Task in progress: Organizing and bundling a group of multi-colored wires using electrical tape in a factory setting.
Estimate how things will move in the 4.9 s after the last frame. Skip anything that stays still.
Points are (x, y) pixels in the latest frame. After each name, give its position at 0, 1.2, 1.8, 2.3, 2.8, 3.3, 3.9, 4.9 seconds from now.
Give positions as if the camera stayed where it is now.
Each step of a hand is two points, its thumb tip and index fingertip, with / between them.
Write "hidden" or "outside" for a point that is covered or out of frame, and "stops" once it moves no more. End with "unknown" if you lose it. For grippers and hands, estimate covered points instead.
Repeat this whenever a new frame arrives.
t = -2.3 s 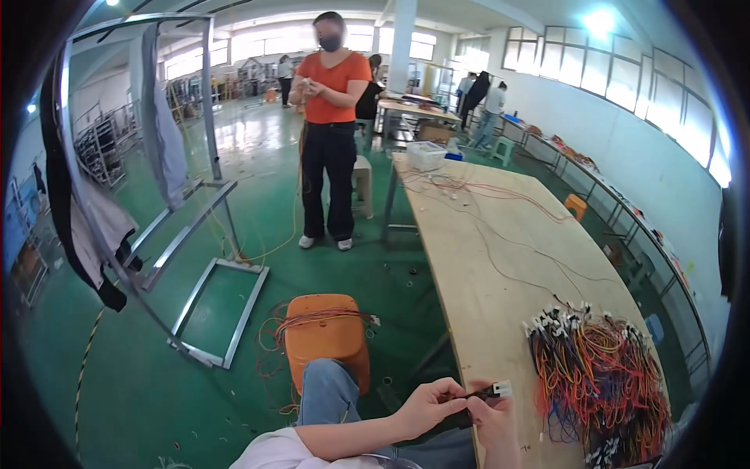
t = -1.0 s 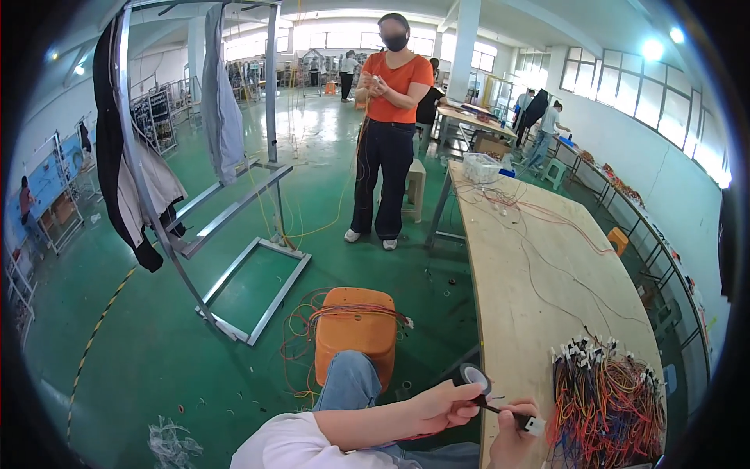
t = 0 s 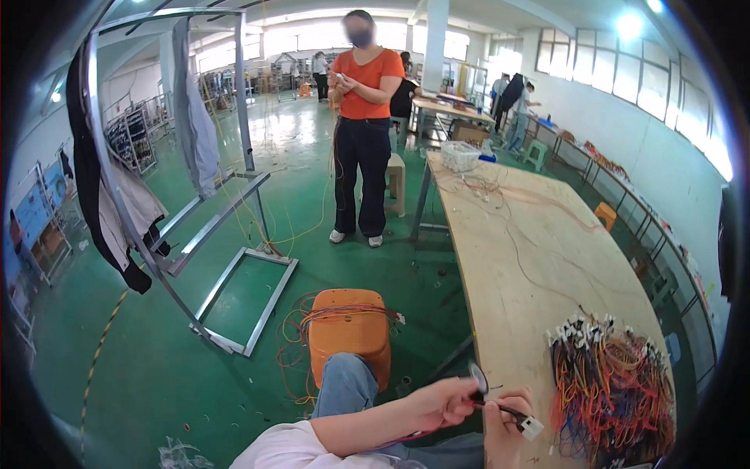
black electrical tape roll: (478, 379) (485, 404) (459, 377) (485, 402) (450, 425) (471, 401) (457, 434) (456, 375)
multi-colored wire harness with white connectors: (492, 405) (500, 404) (491, 408) (520, 408) (492, 402) (493, 395) (493, 410) (475, 410)
left hand: (474, 386)/(477, 398) (479, 414)/(479, 402) (458, 382)/(479, 381) (479, 412)/(494, 392) (454, 404)/(472, 391) (475, 409)/(473, 387) (462, 415)/(474, 401) (450, 380)/(471, 380)
right hand: (494, 404)/(499, 405) (492, 405)/(500, 396) (497, 407)/(503, 410) (501, 404)/(504, 404) (517, 397)/(515, 401) (476, 398)/(484, 394) (482, 411)/(489, 412) (475, 410)/(484, 412)

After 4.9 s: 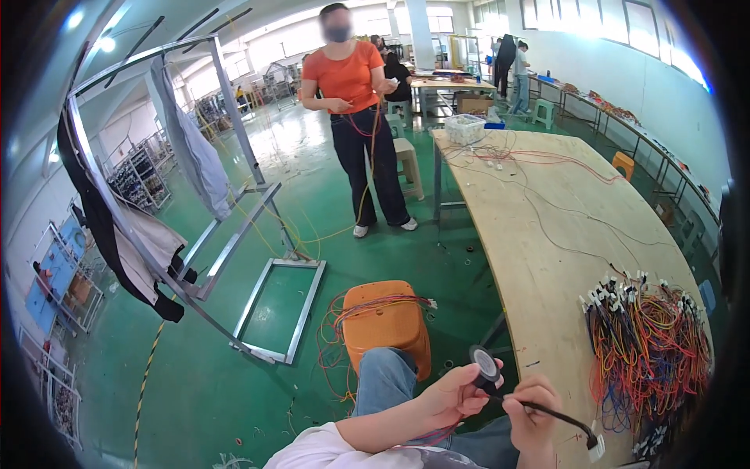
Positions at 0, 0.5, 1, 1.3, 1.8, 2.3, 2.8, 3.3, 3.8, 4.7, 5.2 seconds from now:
black electrical tape roll: (484, 365) (503, 382) (504, 413) (503, 380) (509, 423) (483, 393) (464, 441) (577, 395) stops
multi-colored wire harness with white connectors: (506, 400) (532, 399) (546, 389) (543, 388) (537, 381) (480, 374) (470, 419) (390, 425) (410, 404) (423, 367) (356, 334)
left hand: (477, 371)/(501, 367) (508, 408)/(501, 377) (484, 416)/(496, 381) (499, 396)/(507, 378) (504, 405)/(504, 395) (484, 384)/(480, 382) (469, 429)/(458, 428) (422, 398)/(412, 394) (437, 384)/(440, 389) (429, 388)/(435, 391) (410, 243)/(402, 259)
right hand: (506, 400)/(515, 401) (510, 395)/(521, 397) (529, 385)/(534, 391) (527, 383)/(529, 389) (517, 384)/(522, 387) (478, 394)/(486, 375) (479, 446)/(478, 445) (577, 400)/(584, 380) (517, 445)/(523, 431) (470, 276)/(439, 271) (477, 283)/(469, 275)

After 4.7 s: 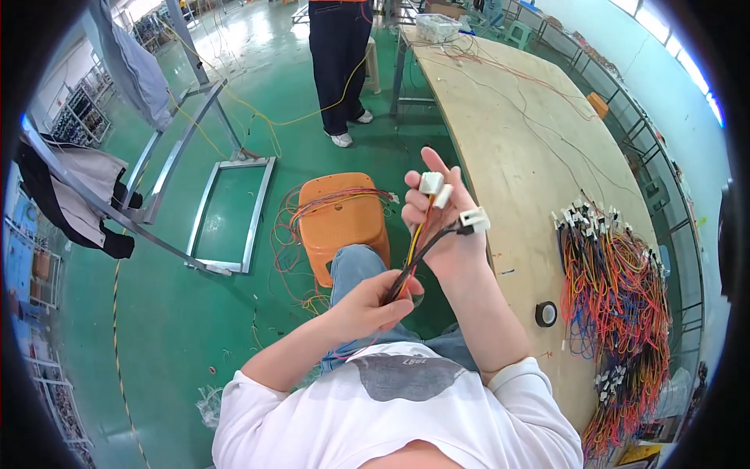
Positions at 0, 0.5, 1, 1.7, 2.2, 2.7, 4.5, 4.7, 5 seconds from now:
multi-colored wire harness with white connectors: (407, 270) (320, 233) (322, 222) (326, 236) (389, 248) (280, 232) (311, 115) (238, 178) (230, 204)
left hand: (413, 295)/(418, 298) (384, 126)/(373, 145) (371, 145)/(364, 157) (388, 136)/(382, 151) (432, 217)/(425, 229) (127, 119)/(133, 145) unknown
right hand: (460, 167)/(422, 159) (476, 175)/(464, 165) outside/(291, 458) (263, 358)/(259, 352) (450, 153)/(396, 142) (359, 278)/(381, 303) (395, 150)/(414, 168) (395, 148)/(409, 167) (447, 189)/(456, 179)

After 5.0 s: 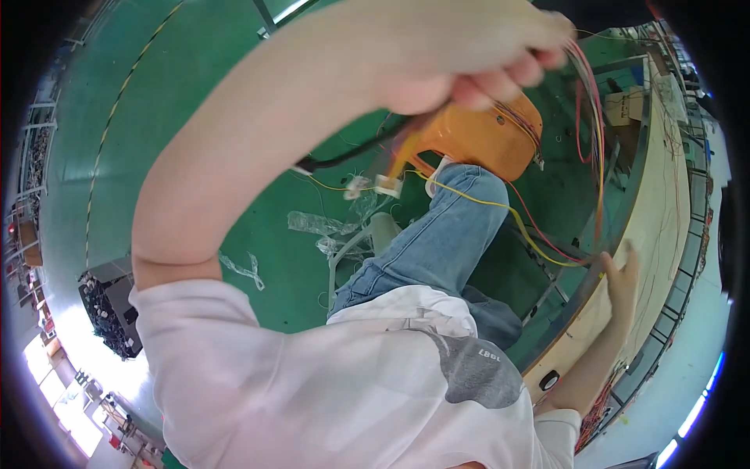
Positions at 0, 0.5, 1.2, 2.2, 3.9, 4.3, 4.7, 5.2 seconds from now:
multi-colored wire harness with white connectors: (588, 82) (524, 77) (471, 100) (530, 167) (573, 168) (601, 199) (626, 182) (545, 31)
left hand: (567, 30)/(533, 53) (522, 62)/(504, 82) (437, 83)/(411, 102) (547, 140)/(525, 202) (593, 167)/(574, 191) (604, 211)/(561, 228) (657, 35)/(519, 125) unknown
right hand: (617, 249)/(625, 250) (415, 220)/(415, 215) (719, 281)/(722, 276) (714, 201)/(712, 188) (590, 211)/(588, 209) (592, 212)/(582, 172) (613, 234)/(585, 242) (605, 226)/(598, 254)

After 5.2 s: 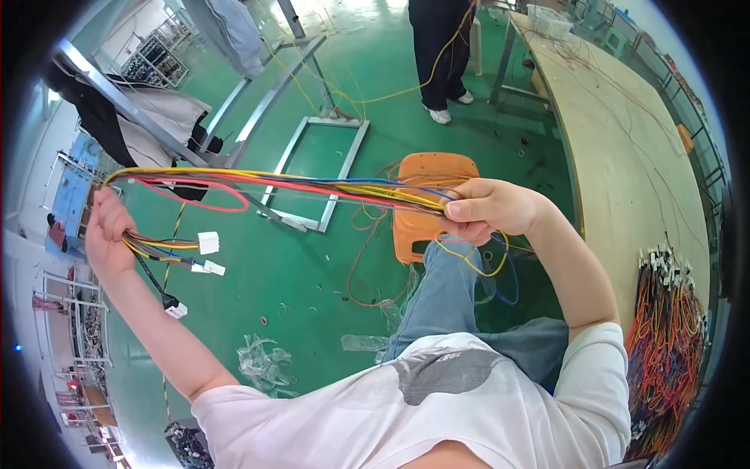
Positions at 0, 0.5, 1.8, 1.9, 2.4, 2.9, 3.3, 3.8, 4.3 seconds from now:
multi-colored wire harness with white connectors: (305, 185) (294, 191) (368, 186) (382, 201) (310, 229) (295, 215) (358, 263) (243, 254) (348, 233)
left hand: (96, 195)/(98, 204) (117, 208)/(122, 217) (384, 217)/(386, 226) (397, 224)/(398, 243) (213, 234)/(221, 259) (292, 213)/(306, 222) (353, 231)/(369, 253) (187, 252)/(191, 260) (342, 211)/(354, 219)
right hand: (450, 214)/(470, 232) (482, 226)/(488, 229) (407, 253)/(425, 257) (404, 245)/(415, 240) (499, 233)/(515, 247) (407, 263)/(422, 262) (365, 243)/(384, 243) (530, 206)/(543, 221) (391, 230)/(400, 240)

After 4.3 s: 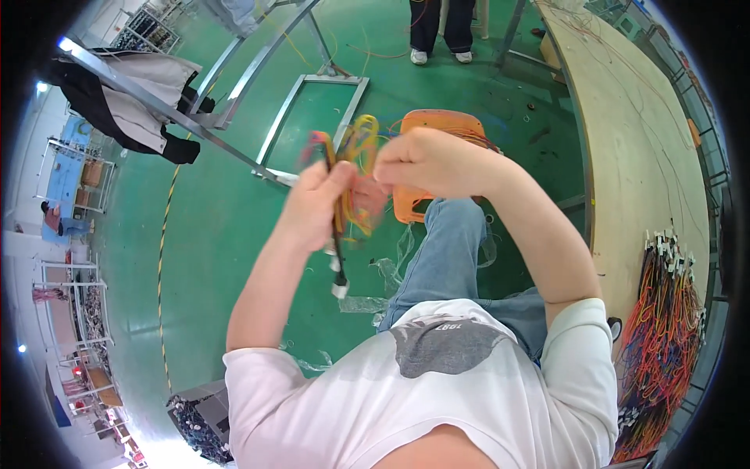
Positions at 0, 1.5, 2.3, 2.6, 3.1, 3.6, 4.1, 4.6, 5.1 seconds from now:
multi-colored wire harness with white connectors: (346, 188) (415, 228) (418, 201) (411, 194) (430, 181) (433, 179) (452, 192) (464, 203) (472, 232)
left hand: (339, 164)/(353, 174) (418, 272)/(409, 261) (413, 193)/(413, 187) (402, 202)/(401, 185) (429, 216)/(426, 191) (443, 221)/(439, 179) (449, 222)/(452, 197) (464, 221)/(451, 212) (467, 238)/(477, 239)
right hand: (393, 184)/(403, 196) (420, 193)/(428, 184) (435, 216)/(438, 201) (447, 263)/(444, 250) (431, 225)/(444, 217) (461, 188)/(463, 183) (482, 187)/(487, 190) (478, 198)/(495, 200) (514, 141)/(505, 172)

